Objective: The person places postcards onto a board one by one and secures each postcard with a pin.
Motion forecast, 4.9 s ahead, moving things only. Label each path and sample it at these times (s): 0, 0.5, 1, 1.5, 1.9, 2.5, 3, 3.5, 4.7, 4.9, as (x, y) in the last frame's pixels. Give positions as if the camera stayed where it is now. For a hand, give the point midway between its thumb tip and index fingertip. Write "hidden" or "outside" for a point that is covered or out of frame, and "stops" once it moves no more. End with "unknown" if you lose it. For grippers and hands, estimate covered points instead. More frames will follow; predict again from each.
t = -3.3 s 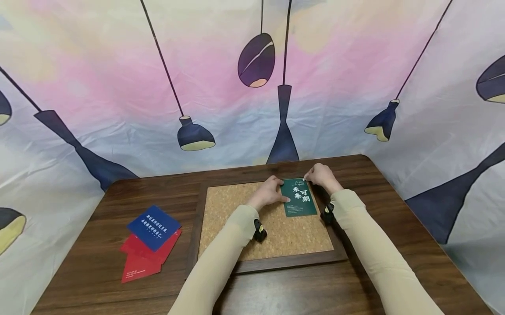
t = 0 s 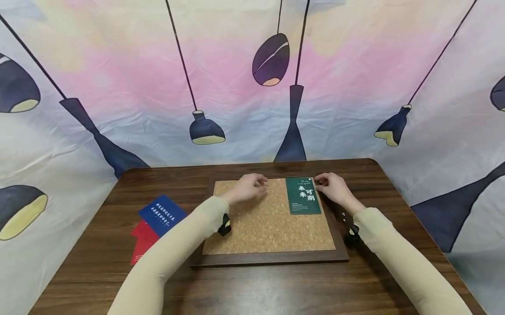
blue postcard: (163, 214) (163, 214) (163, 214) (163, 214) (163, 214) (163, 216) (162, 216) (161, 217) (159, 203) (157, 194)
left hand: (261, 184) (209, 169) (161, 168) (144, 184) (140, 198) (138, 205) (140, 211) (140, 214) (132, 200) (132, 191)
right hand: (310, 184) (314, 185) (313, 186) (314, 193) stops

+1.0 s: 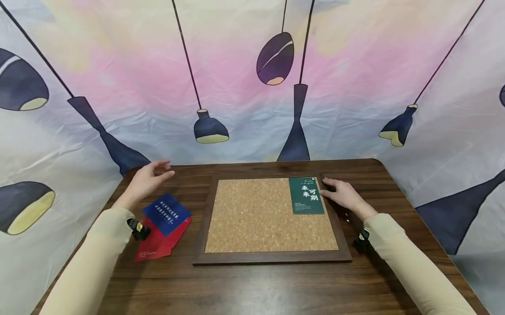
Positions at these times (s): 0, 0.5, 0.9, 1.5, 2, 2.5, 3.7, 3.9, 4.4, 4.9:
blue postcard: (166, 214) (166, 214) (166, 214) (167, 213) (166, 213) (165, 214) (163, 201) (162, 192) (167, 174) (183, 170)
left hand: (165, 166) (149, 182) (145, 195) (143, 203) (145, 208) (144, 211) (137, 197) (137, 189) (142, 172) (163, 167)
right hand: (316, 185) (318, 193) stops

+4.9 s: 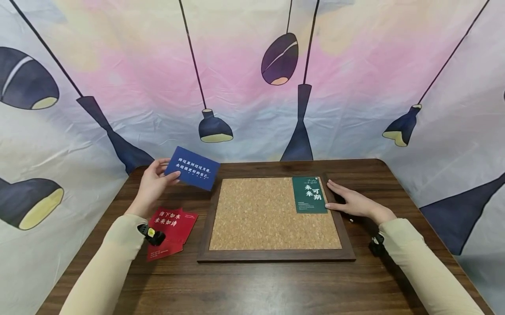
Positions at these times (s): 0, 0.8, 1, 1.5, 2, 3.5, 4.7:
blue postcard: (193, 168) (237, 180) (247, 187) (270, 211) (276, 222) (288, 228) (291, 230)
left hand: (168, 166) (214, 171) (226, 179) (249, 200) (255, 211) (267, 228) (273, 226)

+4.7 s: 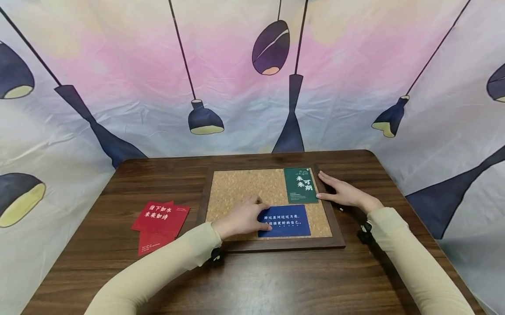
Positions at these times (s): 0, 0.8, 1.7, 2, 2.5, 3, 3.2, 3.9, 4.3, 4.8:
small white push pin: (342, 209) (342, 209) (342, 210) (340, 209) (338, 208) (334, 207) (333, 205) (323, 198) (319, 197) (299, 200)

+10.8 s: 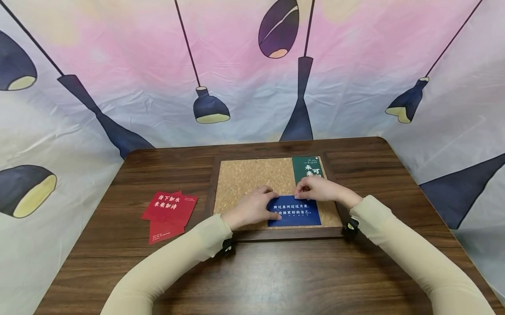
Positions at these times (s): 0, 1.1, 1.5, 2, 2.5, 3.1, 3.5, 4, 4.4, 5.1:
right hand: (290, 198) (288, 195) (289, 196) (289, 196) (290, 197) (288, 199) (289, 198) (312, 194) (332, 190) (337, 192)

